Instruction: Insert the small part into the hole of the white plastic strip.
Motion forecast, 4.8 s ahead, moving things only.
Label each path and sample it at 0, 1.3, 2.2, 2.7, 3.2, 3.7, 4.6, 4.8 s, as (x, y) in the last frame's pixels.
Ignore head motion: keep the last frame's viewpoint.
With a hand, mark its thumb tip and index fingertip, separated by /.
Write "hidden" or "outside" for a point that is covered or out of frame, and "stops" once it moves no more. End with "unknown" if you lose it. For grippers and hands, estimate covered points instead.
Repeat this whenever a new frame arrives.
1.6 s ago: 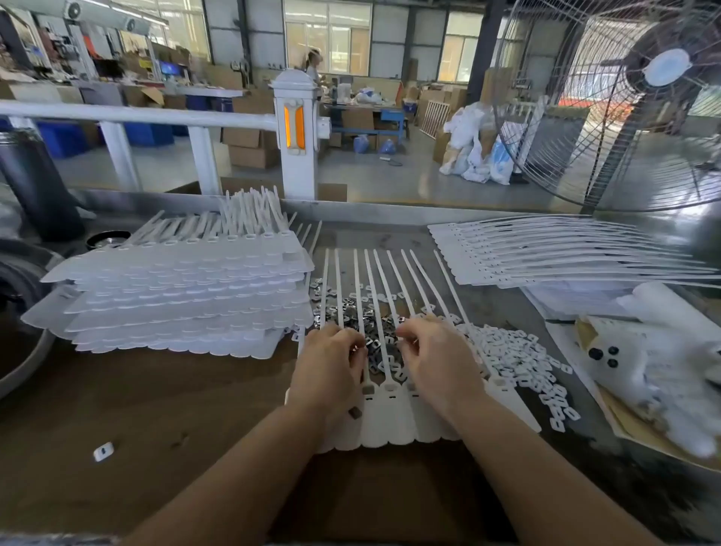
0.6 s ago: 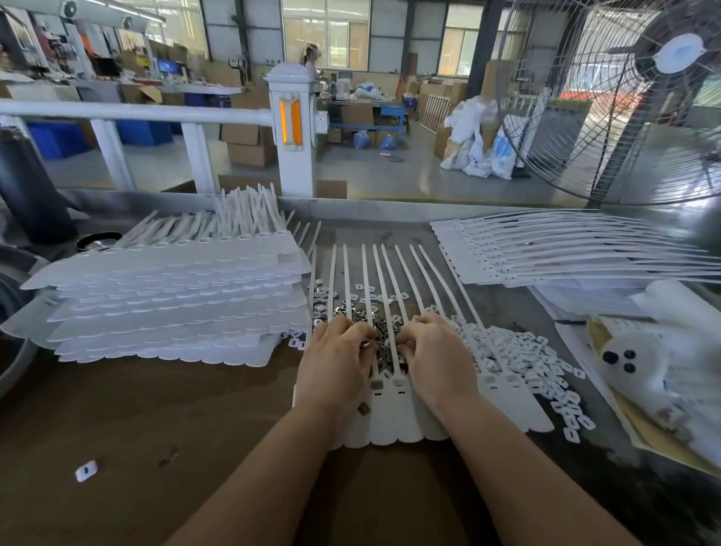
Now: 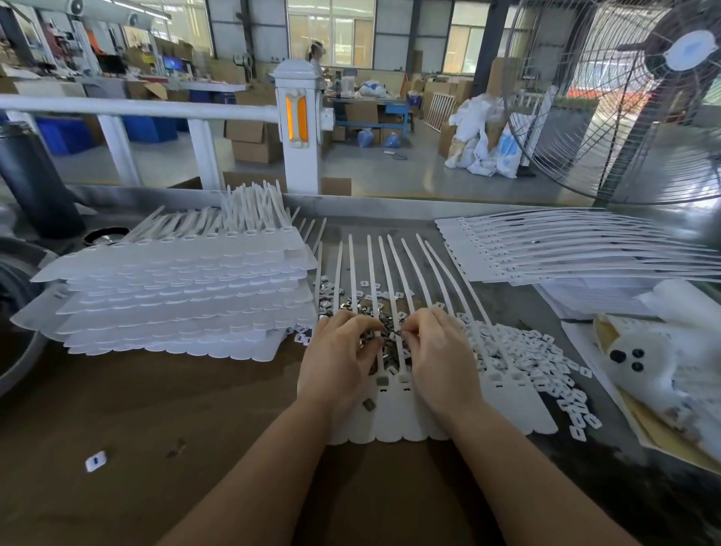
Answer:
left hand: (380, 330)/(382, 316) (331, 360)/(339, 355) (340, 358)/(349, 355) (374, 339)/(380, 338) (402, 351)/(410, 349) (406, 370)/(408, 370) (404, 378)/(410, 375) (403, 371)/(409, 368)
right hand: (408, 329)/(403, 329) (389, 339)/(382, 338) (389, 337)/(382, 338) (393, 336)/(383, 333) (404, 347)/(403, 348) (419, 351)/(417, 353) (407, 346)/(400, 340) (398, 343)/(393, 338)

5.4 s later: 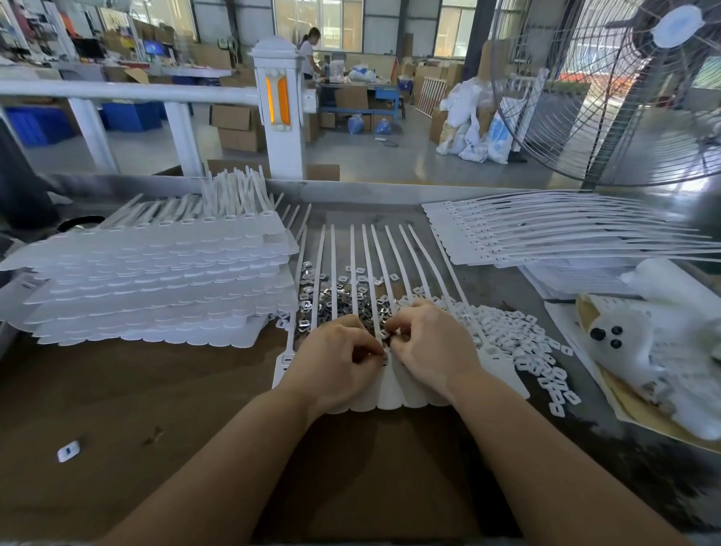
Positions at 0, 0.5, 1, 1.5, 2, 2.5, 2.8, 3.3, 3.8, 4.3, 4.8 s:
small square metal clip: hidden hidden hidden hidden hidden hidden hidden (387, 313) (397, 318) (399, 335) (404, 344)
left hand: (382, 349)/(389, 349) (377, 362)/(378, 361) (383, 355)/(394, 348) (385, 343)/(388, 345) (373, 347)/(376, 345) stops
right hand: (392, 329)/(380, 324) (389, 331)/(384, 326) (390, 330)/(384, 325) (391, 331)/(384, 328) (392, 321)/(382, 316) (393, 319)/(385, 303) (393, 309)/(383, 302) (392, 302)/(387, 306) (407, 318)/(391, 312) (403, 333)/(391, 330) (406, 341)/(398, 333)

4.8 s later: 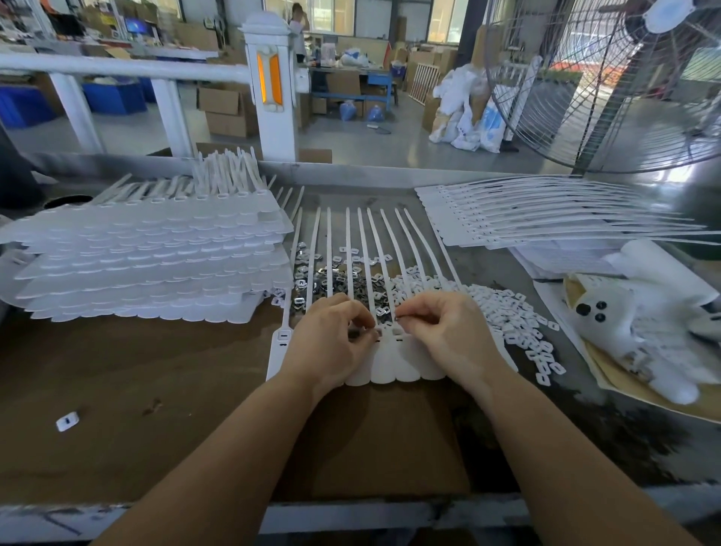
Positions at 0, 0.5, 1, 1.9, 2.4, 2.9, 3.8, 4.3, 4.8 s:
small square metal clip: hidden hidden hidden hidden (407, 300) (418, 329) stops
right hand: (400, 316)/(392, 308) (400, 318)/(391, 322) (395, 325)/(397, 318) (389, 276)/(375, 276) (410, 297)/(403, 290) (428, 317)/(417, 321) (436, 324)/(416, 328) (433, 318)/(415, 326) (434, 318)/(413, 326)

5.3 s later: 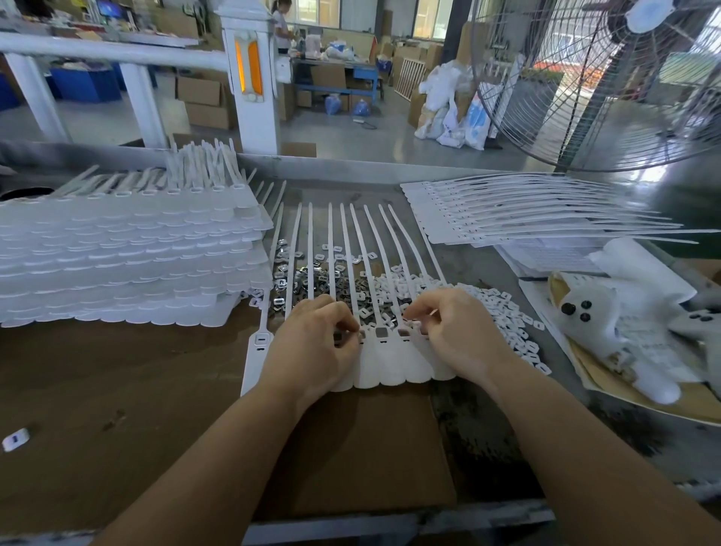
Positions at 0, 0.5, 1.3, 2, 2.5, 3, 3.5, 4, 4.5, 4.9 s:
small square metal clip: hidden hidden (402, 299) (424, 323) (425, 327) stops
right hand: (423, 312)/(401, 314) (422, 302)/(403, 300) (408, 293)/(398, 295) (428, 315)/(426, 318) (431, 326)/(431, 329) (461, 344)/(429, 327) (434, 314)/(419, 307) (414, 294)/(393, 289) (412, 296)/(394, 292) (405, 294)/(403, 294)

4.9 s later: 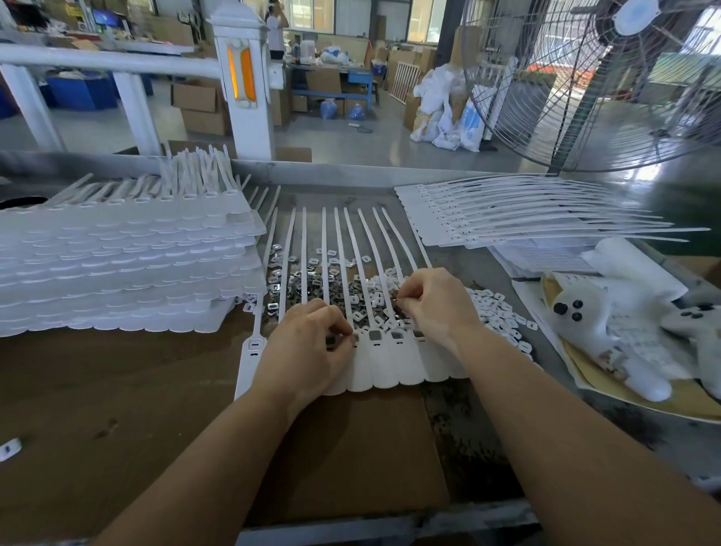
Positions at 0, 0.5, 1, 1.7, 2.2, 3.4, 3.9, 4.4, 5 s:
small square metal clip: (398, 297) (411, 298) (419, 297) (440, 328) (441, 330) hidden (441, 331) stops
right hand: (399, 297)/(396, 297) (418, 298)/(411, 294) (424, 295)/(415, 294) (445, 322)/(445, 323) (452, 331)/(440, 325) (403, 302)/(392, 299) (417, 290)/(412, 287) (450, 310)/(448, 310) (411, 284)/(403, 286)

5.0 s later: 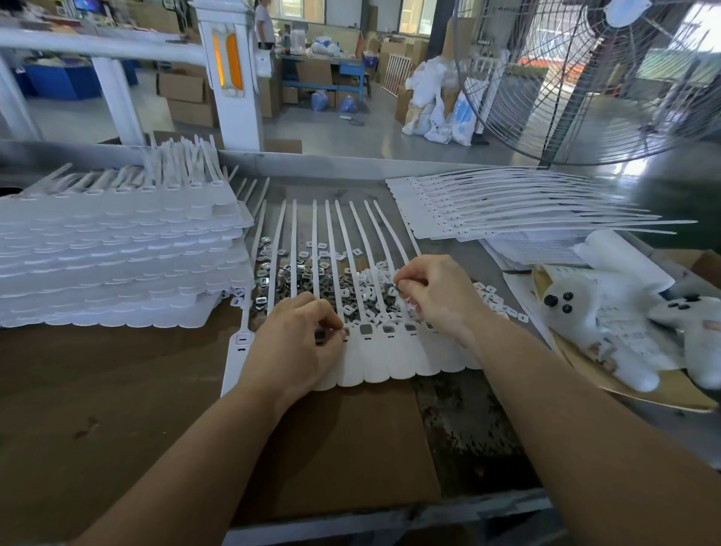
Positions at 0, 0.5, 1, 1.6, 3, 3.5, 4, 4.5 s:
small square metal clip: hidden hidden (375, 293) (385, 285) (442, 310) (451, 320) stops
right hand: (401, 277)/(393, 279) (393, 278)/(374, 278) (377, 292)/(373, 288) (392, 278)/(383, 280) (441, 310)/(438, 310) (452, 319)/(447, 321) (444, 321)/(449, 313) (430, 296)/(424, 292)

